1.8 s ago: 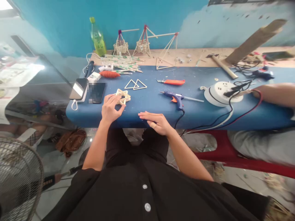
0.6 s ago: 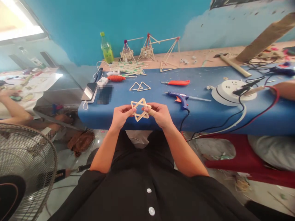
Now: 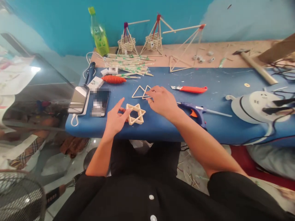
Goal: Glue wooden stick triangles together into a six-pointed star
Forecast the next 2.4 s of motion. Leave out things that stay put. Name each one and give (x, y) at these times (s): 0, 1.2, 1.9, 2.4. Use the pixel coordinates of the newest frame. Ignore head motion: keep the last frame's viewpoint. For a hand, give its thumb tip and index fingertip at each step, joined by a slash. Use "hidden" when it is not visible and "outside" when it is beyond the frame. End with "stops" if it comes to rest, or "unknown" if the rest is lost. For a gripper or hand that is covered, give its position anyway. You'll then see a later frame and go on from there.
wooden stick triangle: (139, 93) (139, 105) stops
left hand: (132, 108)/(126, 99) (133, 114)/(133, 112) stops
right hand: (150, 98)/(145, 95) (149, 115)/(146, 112) stops

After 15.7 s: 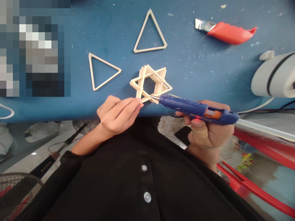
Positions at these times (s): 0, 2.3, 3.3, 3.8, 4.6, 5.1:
wooden stick triangle: (101, 71) (101, 71) (101, 71) (101, 72) (153, 91) (151, 88)
blue hot glue gun: hidden (218, 108) (252, 79) (244, 80) (233, 82) (233, 82)
left hand: (138, 103)/(141, 101) (138, 103)/(139, 102) (137, 102)/(144, 101) (112, 93)/(115, 87) (135, 107)/(153, 105) (131, 101)/(140, 101)

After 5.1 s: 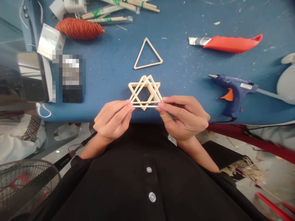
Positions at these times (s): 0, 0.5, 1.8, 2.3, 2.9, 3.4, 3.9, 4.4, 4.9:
stacked wooden stick star: (145, 92) (145, 92) (145, 92) (145, 92) (145, 92) (145, 92) (145, 92) (139, 93) (132, 92)
wooden stick triangle: (147, 96) (145, 94) (144, 94) (144, 94) (143, 91) (146, 91) (146, 91) (140, 92) (133, 93)
left hand: (130, 107)/(135, 107) (128, 104)/(134, 105) (129, 103)/(133, 105) (128, 103)/(132, 104) (130, 107)/(136, 106) (144, 116)/(155, 120) (146, 110)/(148, 115) (132, 108)/(131, 112) (123, 106)/(122, 104)
right hand: (158, 104)/(155, 105) (155, 101)/(155, 104) (157, 101)/(153, 103) (157, 101)/(153, 103) (161, 95)/(157, 99) (162, 81)/(156, 85) (161, 80)/(156, 82) (159, 89)/(158, 89) (146, 99)/(143, 95)

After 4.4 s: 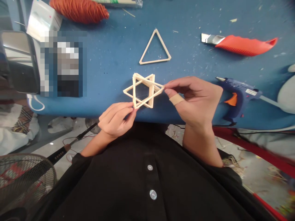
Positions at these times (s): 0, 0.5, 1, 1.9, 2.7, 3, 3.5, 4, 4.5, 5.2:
stacked wooden stick star: (143, 91) (136, 90) (136, 90) (136, 90) (136, 90) (136, 90) (136, 90) (137, 90) (141, 89) (136, 85)
wooden stick triangle: (145, 90) (137, 91) (138, 90) (137, 90) (137, 90) (137, 90) (137, 90) (138, 90) (143, 92) (138, 90)
left hand: (134, 106)/(134, 111) (124, 104)/(124, 102) (123, 101)/(124, 100) (124, 104)/(118, 93) (136, 101)/(126, 90) (137, 104)/(128, 88) (121, 105)/(115, 102) (124, 100)/(124, 102) (127, 109)/(115, 91) (128, 110)/(110, 88)
right hand: (165, 88)/(164, 88) (151, 98)/(147, 93) (151, 98)/(148, 97) (149, 106)/(150, 89) (149, 102)/(140, 85) (151, 98)/(141, 85) (162, 99)/(161, 88) (150, 99)/(148, 97) (154, 99)/(154, 98) (147, 106)/(146, 97)

